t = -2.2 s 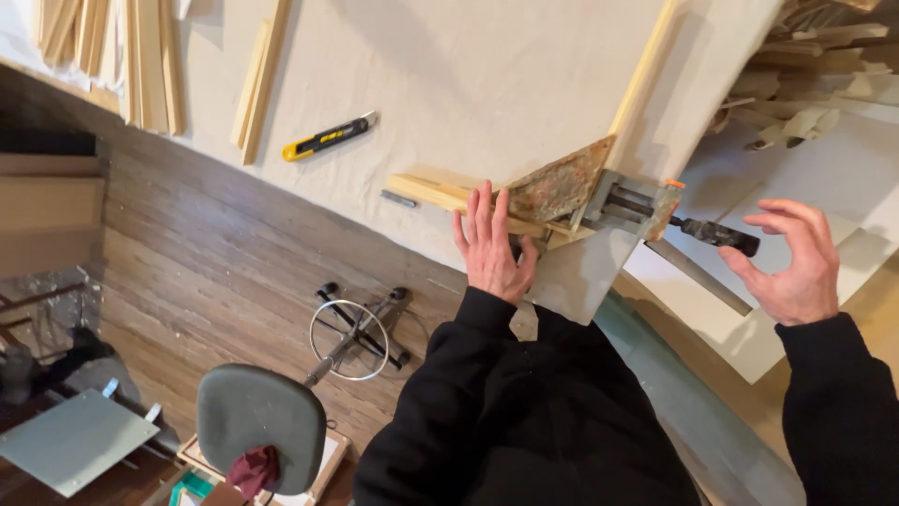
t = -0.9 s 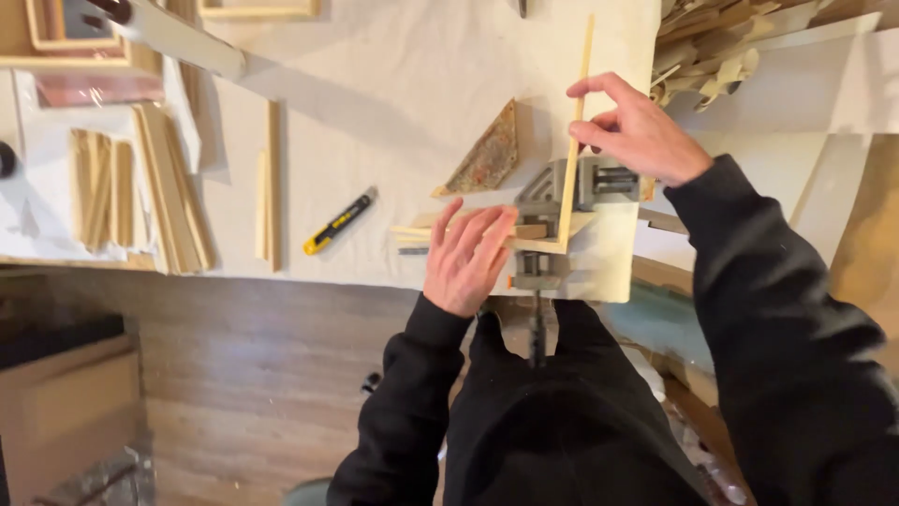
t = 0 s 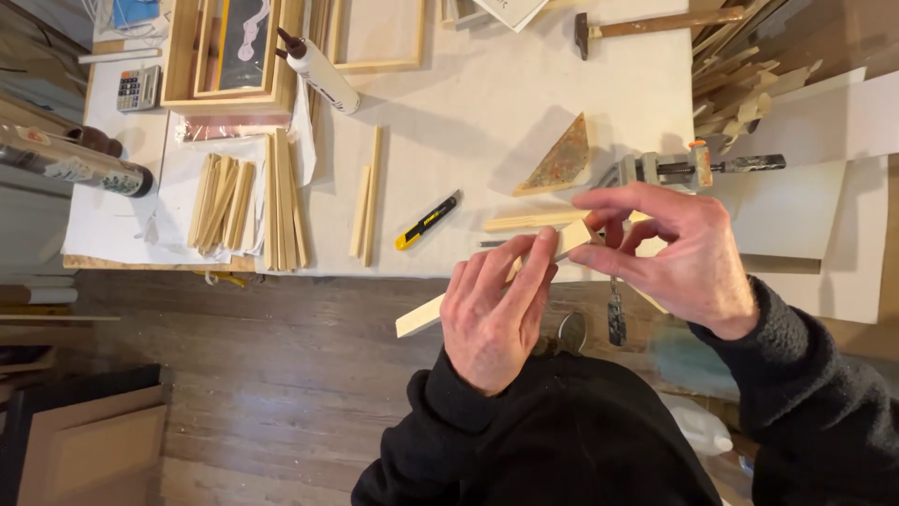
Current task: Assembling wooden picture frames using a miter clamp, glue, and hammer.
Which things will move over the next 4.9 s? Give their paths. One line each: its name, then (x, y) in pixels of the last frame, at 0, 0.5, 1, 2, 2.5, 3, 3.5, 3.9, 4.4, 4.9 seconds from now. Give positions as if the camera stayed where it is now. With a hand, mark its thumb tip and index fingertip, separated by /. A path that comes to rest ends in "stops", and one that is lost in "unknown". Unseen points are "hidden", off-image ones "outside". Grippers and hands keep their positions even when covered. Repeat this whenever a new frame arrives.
L-shaped wooden frame corner: (573, 239) (601, 246) (646, 294) (673, 334) (677, 356) (656, 340) (481, 348) (420, 344) (310, 280) (361, 228)
left hand: (548, 271)/(548, 227) (571, 287)/(581, 240) (615, 322)/(631, 276) (634, 354)/(661, 323) (634, 366)/(660, 349) (616, 361)/(645, 334) (465, 371)/(451, 339) (407, 369)/(395, 328) (291, 353)/(272, 344) (353, 302)/(340, 298)
right hand: (578, 258)/(577, 212) (636, 320)/(667, 211) (700, 376)/(708, 237) (728, 351)/(664, 202) (729, 356)/(633, 211) (702, 334)/(647, 225) (626, 321)/(624, 329) (462, 424)/(416, 337) (465, 323)/(458, 279) (466, 340)/(464, 308)

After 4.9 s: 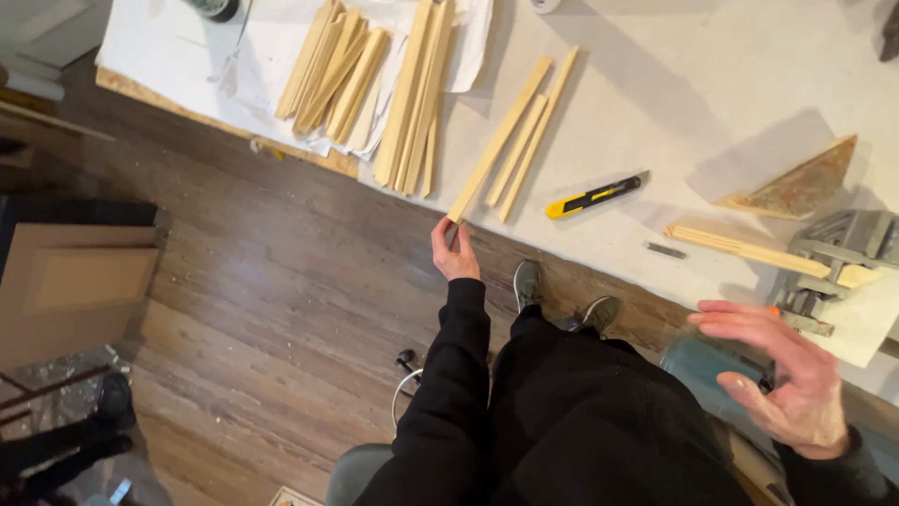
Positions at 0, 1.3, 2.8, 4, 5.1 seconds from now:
L-shaped wooden frame corner: (497, 142) (527, 132) stops
yellow and black utility knife: (596, 195) (596, 195) (865, 351) outside outside
left hand: (463, 225)/(449, 217) (614, 204)/(617, 166) (871, 354)/(847, 345) (828, 275)/(859, 250) (829, 278)/(861, 256)
right hand: (714, 369)/(713, 326) (735, 364)/(729, 353) outside outside (889, 304)/(895, 289)

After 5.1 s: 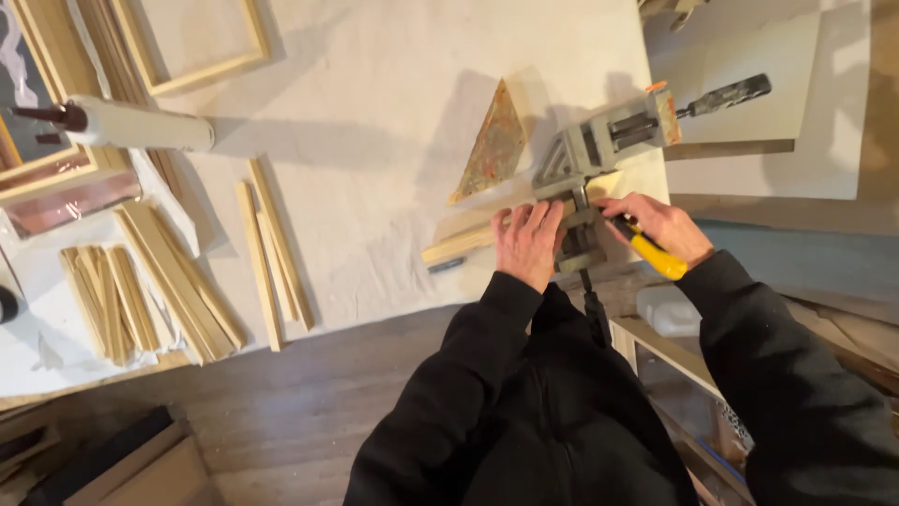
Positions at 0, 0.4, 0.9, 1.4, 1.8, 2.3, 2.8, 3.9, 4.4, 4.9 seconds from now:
yellow and black utility knife: (643, 245) (645, 254) (607, 273) (404, 346) (337, 192) (313, 126) stops
long wooden molding strip: (281, 243) (281, 243) (281, 243) (281, 243) (281, 243) (281, 243) (302, 254) (321, 336) (292, 303) (266, 355)
short wooden molding strip: (278, 267) (278, 267) (278, 267) (278, 267) (278, 267) (278, 267) (278, 267) (278, 267) (278, 267) (298, 267)
left hand: (559, 232)/(559, 203) (560, 238)/(558, 209) (536, 298)/(532, 289) (359, 385)/(372, 382) (342, 405)/(356, 425) (310, 299)/(289, 290) (338, 285)/(319, 265) (314, 283)/(288, 267) (320, 344)/(292, 314) (286, 383)/(265, 368)
right hand: (620, 221)/(610, 209) (625, 228)/(623, 209) (582, 269)/(579, 258) (425, 339)/(422, 325) (365, 200)/(363, 168) (342, 186)/(327, 163) (345, 321)/(301, 289) (328, 343)/(324, 323) (297, 294)/(290, 281) (301, 281)/(294, 282)

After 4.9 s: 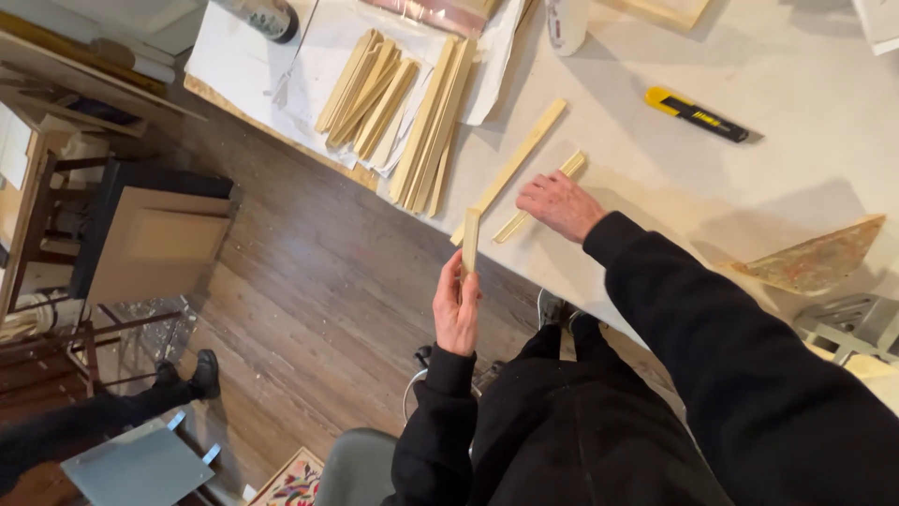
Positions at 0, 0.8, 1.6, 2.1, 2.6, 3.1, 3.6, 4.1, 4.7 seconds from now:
long wooden molding strip: (471, 242) (589, 182) (552, 161) (591, 194) (566, 193) (575, 205) (574, 220) stops
short wooden molding strip: (539, 198) (615, 189) (567, 173) (602, 205) (586, 202) (597, 217) (612, 228) stops
left hand: (474, 277)/(463, 250) (556, 235)/(576, 168) (534, 214)/(539, 145) (567, 235)/(583, 181) (547, 239)/(556, 179) (553, 253)/(563, 188) (577, 255)/(587, 198) (578, 252)/(596, 205) (575, 254)/(595, 208)
right hand: (535, 211)/(529, 207) (578, 216)/(587, 216) (686, 294)/(656, 309) (684, 338)/(667, 350) (645, 290)/(640, 283) (653, 270)/(649, 275) (616, 223)/(627, 211) (615, 223)/(625, 207) (607, 228)/(620, 210)

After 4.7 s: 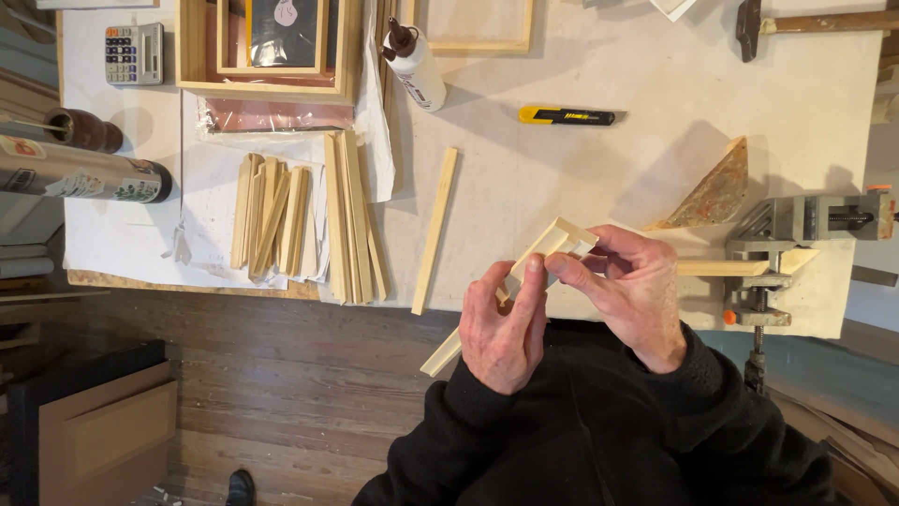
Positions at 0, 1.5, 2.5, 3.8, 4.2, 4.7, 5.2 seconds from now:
long wooden molding strip: (523, 270) (509, 250) (481, 263) (499, 246) (495, 247) stops
short wooden molding strip: (562, 259) (541, 246) (516, 253) stops
left hand: (539, 295)/(537, 255) (521, 291)/(514, 234) (499, 287)/(494, 246) (518, 268)/(493, 241) (511, 267)/(488, 243) (518, 260)/(490, 235) (516, 254)/(494, 233)
right hand: (555, 263)/(557, 241) (570, 233)/(557, 223) (519, 247)/(517, 229) stops

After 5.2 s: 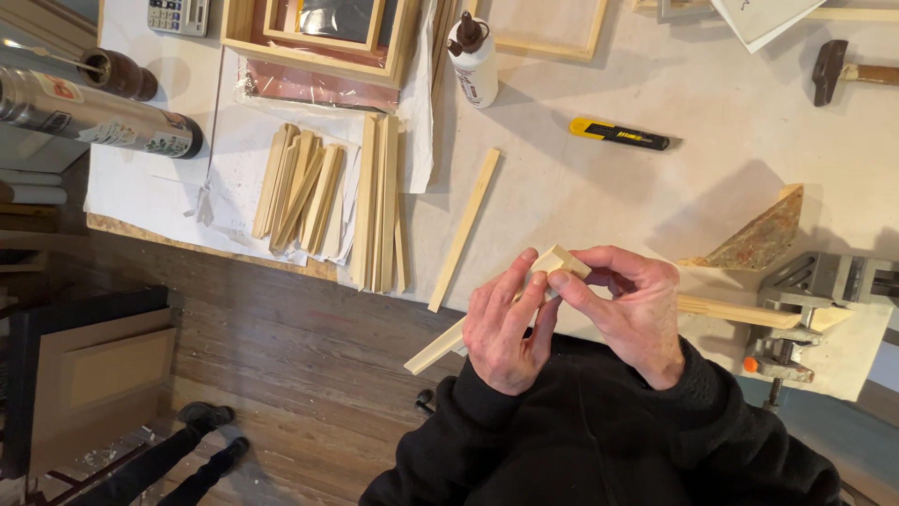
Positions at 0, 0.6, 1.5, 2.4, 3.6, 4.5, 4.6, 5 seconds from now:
long wooden molding strip: (528, 281) (430, 380) (458, 343) (476, 342) (474, 339) (430, 375) (420, 378) (400, 367)
short wooden molding strip: (552, 291) (467, 357) (519, 317) (552, 345) (553, 338) (501, 355) (489, 356) (453, 346)
white glue bottle with brown nozzle: (475, 65) (475, 65) (736, 202) (732, 306) (745, 256) (537, 93) (551, 89) (523, 45)
left hand: (554, 291)/(537, 269) (473, 361)/(450, 342) (525, 325)/(511, 299) (560, 358)/(555, 324) (559, 353)/(556, 317) (508, 368)/(498, 335) (499, 370)/(485, 341) (469, 356)/(448, 324)
right hand: (560, 280)/(559, 258) (514, 127)/(466, 134) (665, 222)/(728, 127) (825, 279)/(819, 190) (807, 255)/(817, 182) (554, 125)/(550, 59) (559, 112)/(540, 77) (531, 85)/(526, 77)

